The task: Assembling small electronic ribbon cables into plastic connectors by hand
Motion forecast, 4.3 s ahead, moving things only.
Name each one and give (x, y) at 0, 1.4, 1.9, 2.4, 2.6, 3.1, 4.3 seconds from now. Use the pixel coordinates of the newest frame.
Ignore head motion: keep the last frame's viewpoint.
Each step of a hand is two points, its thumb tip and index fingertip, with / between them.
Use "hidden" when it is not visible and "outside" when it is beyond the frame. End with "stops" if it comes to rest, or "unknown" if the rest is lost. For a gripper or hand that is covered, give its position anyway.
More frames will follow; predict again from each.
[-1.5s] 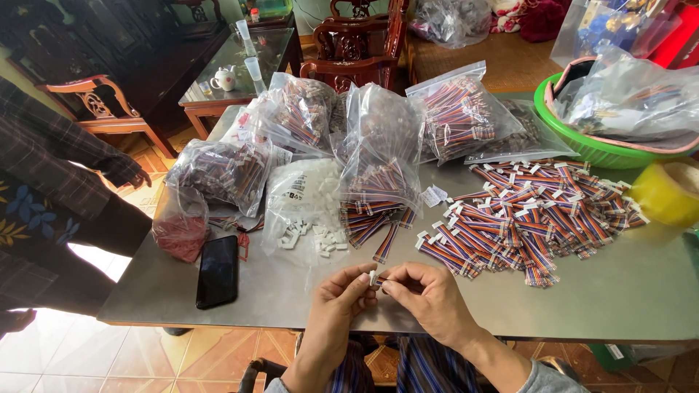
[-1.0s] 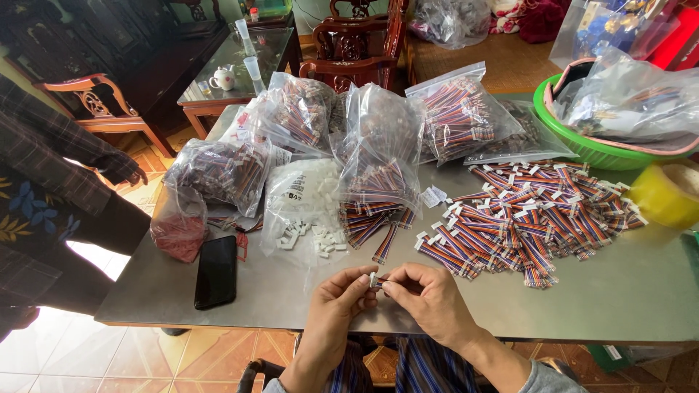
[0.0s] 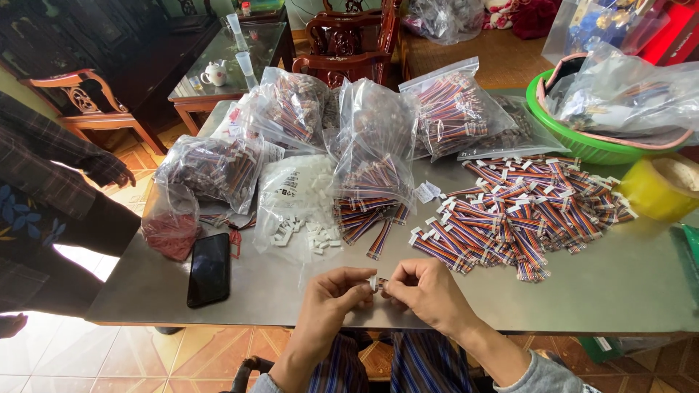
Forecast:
striped ribbon cable: (386, 285) (385, 282) (380, 288) (380, 285) (382, 284) (441, 249) (436, 258)
white plastic connector: (374, 284) (370, 281) (372, 282) (396, 267) (405, 261) (425, 249) (410, 249)
striped ribbon cable: (379, 240) (379, 240) (379, 240) (379, 240) (379, 240) (386, 233) (384, 267)
left hand: (370, 287)/(376, 273) (365, 274)/(374, 276) (368, 280)/(371, 294) (368, 272)/(366, 293) (374, 274)/(374, 290) (372, 265)/(378, 255) (379, 289)/(361, 258)
right hand: (386, 286)/(392, 298) (375, 287)/(378, 296) (370, 287)/(374, 300) (369, 287)/(372, 298) (375, 289)/(378, 299) (430, 254)/(437, 249) (373, 289)/(374, 289)

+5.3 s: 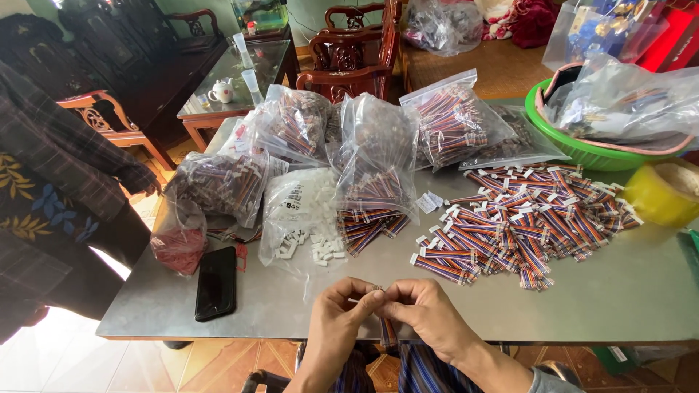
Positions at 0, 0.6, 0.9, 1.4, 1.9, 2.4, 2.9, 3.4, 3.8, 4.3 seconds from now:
striped ribbon cable: (387, 317) (390, 318) (391, 317) (393, 316) (379, 296) (391, 283) (390, 286) (393, 282) (391, 288) (389, 292)
left hand: (381, 293)/(378, 299) (384, 294)/(380, 292) (384, 295)/(384, 294) (386, 293)/(385, 296) (371, 287)/(367, 297) (342, 262)/(339, 256) (344, 257)/(346, 254) (360, 288)/(366, 279) (370, 290)/(372, 284) (368, 285)/(376, 277)
right hand: (373, 305)/(380, 314) (380, 303)/(390, 314) (381, 303)/(392, 316) (381, 302)/(399, 317) (374, 297)/(375, 307) (384, 284)/(388, 295) (383, 286)/(389, 297) (388, 283)/(388, 290) (388, 289)/(386, 296) (385, 294)/(385, 303)

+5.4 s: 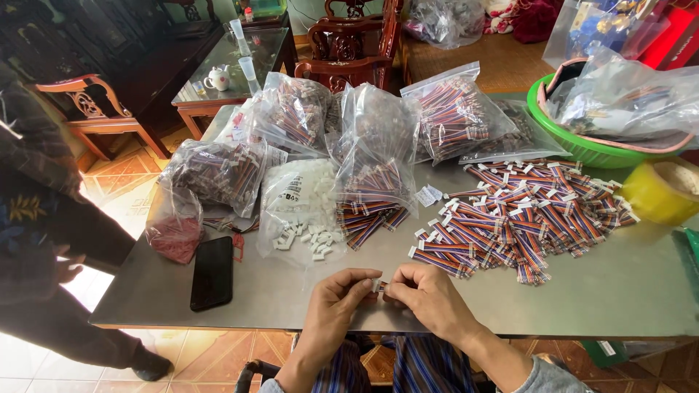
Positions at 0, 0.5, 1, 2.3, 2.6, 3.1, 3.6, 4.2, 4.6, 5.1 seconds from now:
striped ribbon cable: (388, 289) (387, 286) (388, 285) (389, 286) (380, 286) (379, 284) (381, 286) (402, 270) (404, 271) (395, 285)
white plastic connector: (377, 286) (375, 285) (376, 285) (380, 284) (374, 281) (374, 279) (381, 273) (388, 266) (388, 267) (378, 282)
left hand: (372, 282)/(382, 275) (369, 285)/(378, 277) (372, 286)/(380, 278) (372, 283)/(378, 268) (368, 275)/(372, 289) (368, 273)/(372, 289) (374, 277)/(374, 293) (359, 251)/(354, 237) (345, 236)/(352, 226) (374, 279)/(375, 287)
right hand: (387, 289)/(394, 304) (386, 290)/(386, 297) (383, 286)/(386, 291) (381, 287)/(385, 297) (376, 284)/(379, 292) (375, 282)/(379, 296) (375, 288)/(377, 301) (392, 271)/(393, 283) (390, 274)/(392, 285) (381, 290)/(382, 293)

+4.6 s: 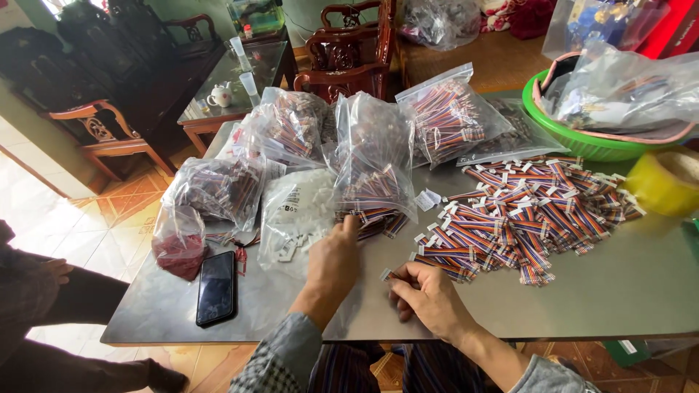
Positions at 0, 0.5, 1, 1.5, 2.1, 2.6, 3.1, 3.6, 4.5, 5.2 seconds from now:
striped ribbon cable: (398, 278) (389, 293) (419, 261) (430, 272) stops
white plastic connector: (386, 274) (376, 290) (403, 254) (407, 260) stops
striped ribbon cable: hidden (372, 273) (367, 267) (381, 273) (396, 296) (388, 317) (372, 297) (382, 282) (388, 283) (387, 289)
left hand: (343, 245)/(350, 234) (372, 287)/(374, 295) (364, 288)/(375, 285) (382, 297)/(361, 288) (392, 309)/(381, 292) (381, 293)/(380, 298) (367, 287)/(365, 299) (318, 268)/(316, 278) (364, 279)/(370, 268) (372, 285)/(378, 278)
right hand: (388, 282)/(390, 292) (379, 298)/(380, 301) (412, 261)/(407, 263) (378, 296)/(379, 295) (389, 287)/(398, 294) (380, 302)/(388, 313) (369, 300)/(368, 306) (379, 285)/(381, 293) (385, 286)/(385, 294) (386, 288)/(392, 302)

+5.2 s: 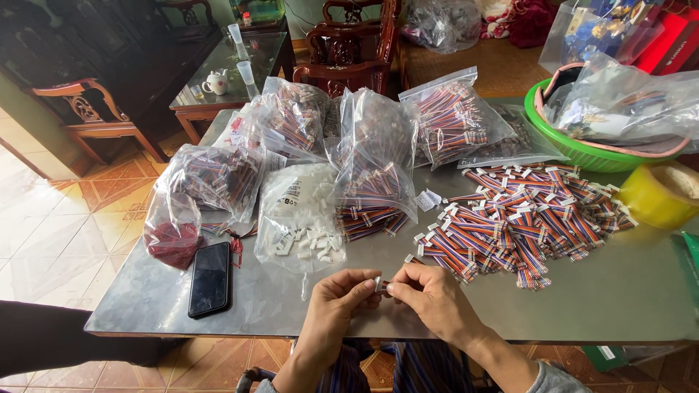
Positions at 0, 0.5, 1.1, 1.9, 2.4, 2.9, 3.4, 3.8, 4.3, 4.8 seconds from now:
striped ribbon cable: (390, 287) (395, 292) (390, 289) (392, 291) (390, 288) (386, 291) (385, 288) (388, 288) (438, 261) (445, 263)
white plastic connector: (378, 284) (381, 289) (378, 289) (378, 288) (377, 287) (378, 288) (395, 276) (408, 268) (422, 259) (421, 262)
left hand: (374, 283)/(380, 276) (378, 293)/(385, 283) (373, 292)/(380, 282) (373, 291)/(382, 281) (373, 290)/(382, 284) (373, 281)/(376, 296) (370, 276)/(370, 296) (375, 282)/(377, 296) (368, 218)/(369, 222) (368, 272)/(365, 252)
right hand: (389, 287)/(395, 301) (390, 288)/(397, 302) (385, 292)/(389, 300) (386, 297)/(392, 305) (383, 293)/(386, 299) (381, 290)/(386, 300) (377, 293)/(382, 302) (383, 293)/(386, 302) (425, 265)/(436, 259) (421, 260)/(440, 263)

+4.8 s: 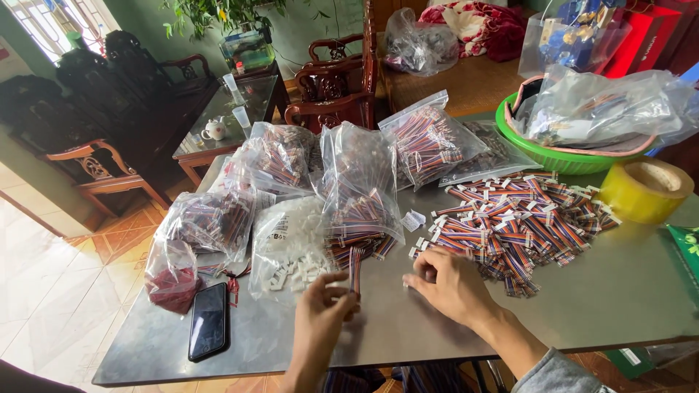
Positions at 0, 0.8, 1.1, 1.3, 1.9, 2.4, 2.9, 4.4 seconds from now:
striped ribbon cable: (427, 281) (418, 292) stops
striped ribbon cable: (355, 272) (377, 316) (374, 328) (370, 343) (375, 350) (357, 319) (368, 308) (373, 309)
white plastic connector: hidden hidden hidden hidden hidden hidden (298, 296) (356, 305)
left hand: (354, 296)/(351, 277) (380, 339)/(365, 299) (361, 316)/(360, 301) (362, 316)/(359, 323) (366, 324)/(360, 330) (351, 311)/(349, 322) (310, 295)/(311, 294) (352, 303)/(359, 296)
right hand: (406, 280)/(424, 281) (369, 307)/(371, 308) (362, 318)/(373, 326) (356, 326)/(360, 335) (360, 335)/(373, 345) (353, 320)/(355, 331) (364, 310)/(366, 318) (368, 311)/(367, 319)

